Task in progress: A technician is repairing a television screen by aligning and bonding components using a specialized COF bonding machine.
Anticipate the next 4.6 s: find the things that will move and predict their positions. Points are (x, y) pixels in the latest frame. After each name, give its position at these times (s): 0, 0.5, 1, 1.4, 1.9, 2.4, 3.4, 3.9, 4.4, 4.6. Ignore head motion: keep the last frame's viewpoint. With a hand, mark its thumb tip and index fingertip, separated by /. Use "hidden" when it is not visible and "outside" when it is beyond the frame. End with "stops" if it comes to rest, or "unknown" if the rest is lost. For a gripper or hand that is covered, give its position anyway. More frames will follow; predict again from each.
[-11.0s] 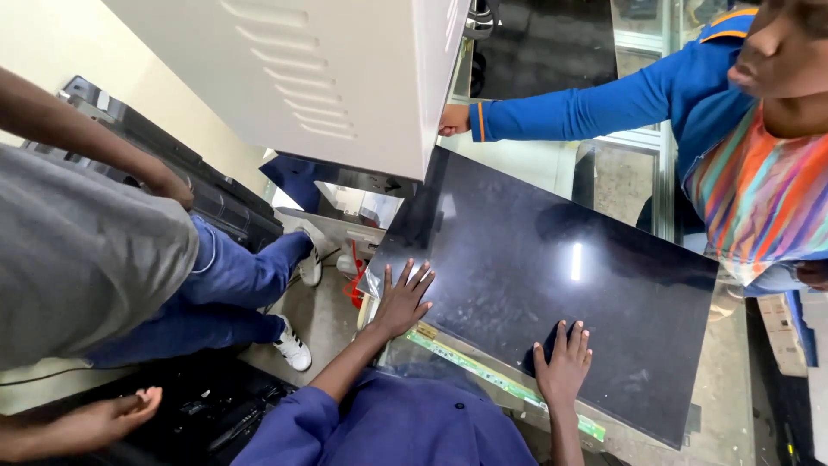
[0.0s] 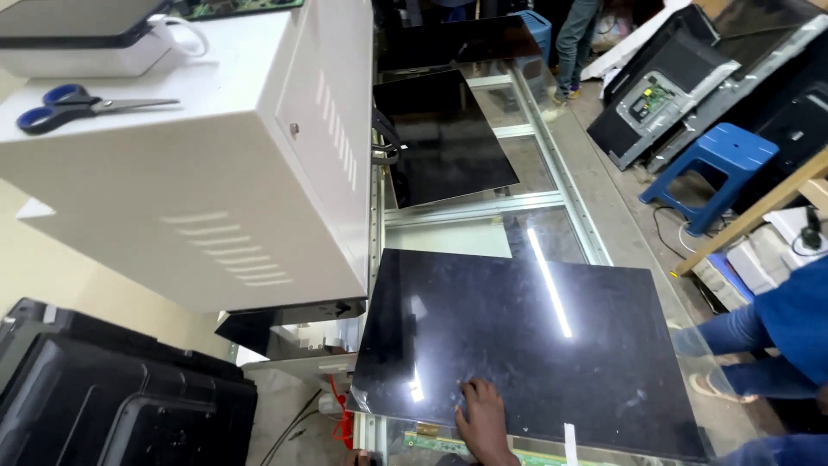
right hand: (457, 408)/(460, 388) (694, 368)/(680, 368) (458, 402)/(471, 369) (455, 400)/(468, 365) (456, 402)/(467, 366) (455, 403)/(467, 367) (485, 390)/(495, 356) (486, 391)/(498, 357) (494, 402)/(496, 361) (489, 398)/(495, 356)

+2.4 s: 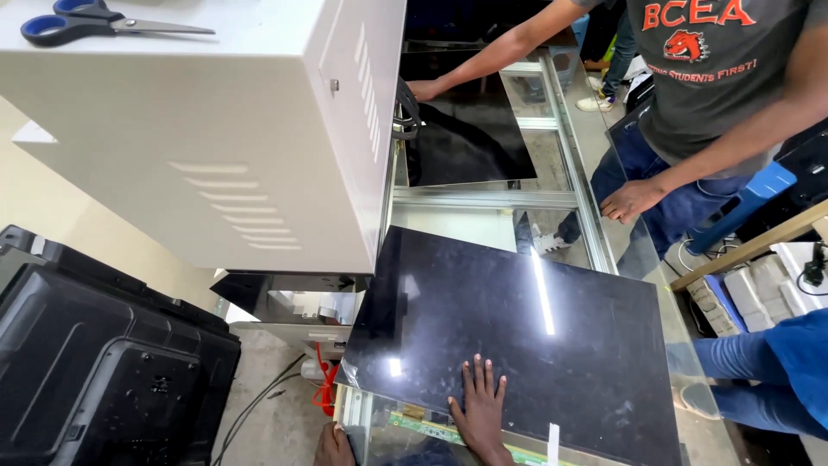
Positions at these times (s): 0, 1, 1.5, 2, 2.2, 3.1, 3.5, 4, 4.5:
large black LCD panel with green circuit strip: (507, 343) (507, 343) (507, 343) (507, 343) (507, 342) (505, 319) (509, 303) (509, 289) (499, 281)
right hand: (447, 394)/(464, 361) (479, 386)/(494, 354) (480, 387)/(497, 355) (486, 399)/(495, 359) (483, 395)/(494, 354) (462, 356)/(481, 322) (450, 329)/(474, 303) (448, 306)/(469, 284) (480, 326)/(485, 297)

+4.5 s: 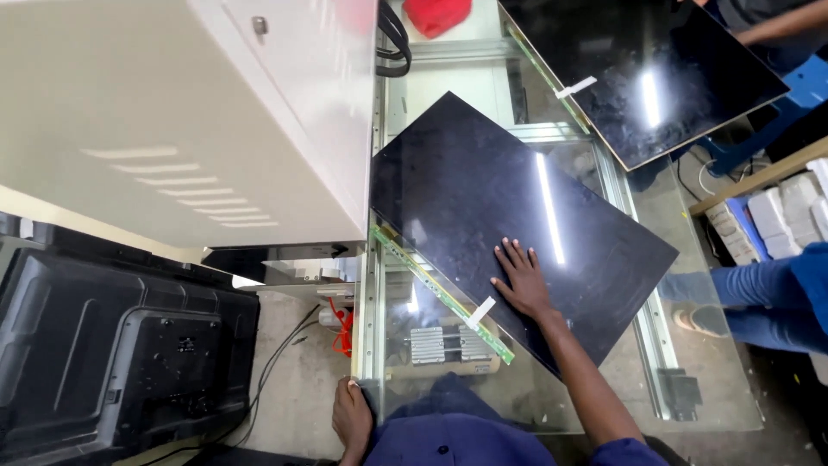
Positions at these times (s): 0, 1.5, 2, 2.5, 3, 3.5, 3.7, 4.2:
large black LCD panel with green circuit strip: (510, 227) (507, 197) (488, 171) (475, 151) (495, 220) hidden hidden hidden
right hand: (491, 277)/(495, 246) (471, 232)/(483, 207) (437, 202)/(453, 175) (427, 225)/(438, 198) (404, 236)/(421, 217) (213, 360)/(219, 360) (185, 323)/(188, 320) (185, 230)/(190, 228)

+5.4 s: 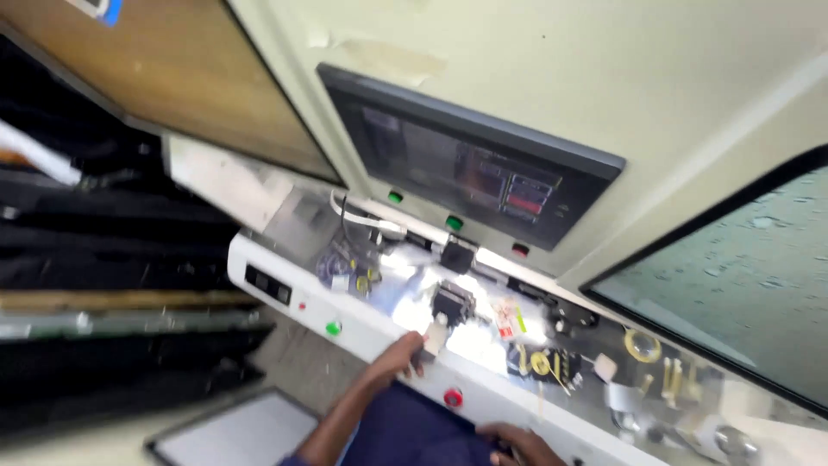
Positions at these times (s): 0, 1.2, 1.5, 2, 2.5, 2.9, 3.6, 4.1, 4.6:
left hand: (429, 332)/(427, 347) (410, 196)/(415, 176) (437, 205)/(437, 186) (449, 198)/(448, 192) (455, 206)/(454, 202) (457, 208)/(461, 199) (454, 206)/(460, 205) (447, 211)/(456, 209) (446, 216)/(455, 205)
right hand: (491, 444)/(478, 426) (590, 244)/(623, 246) (552, 221)/(584, 215) (587, 241)/(620, 230) (590, 258)/(618, 259) (589, 252)/(615, 258) (585, 257)/(595, 249) (563, 258)/(572, 238) (549, 270)/(554, 248)

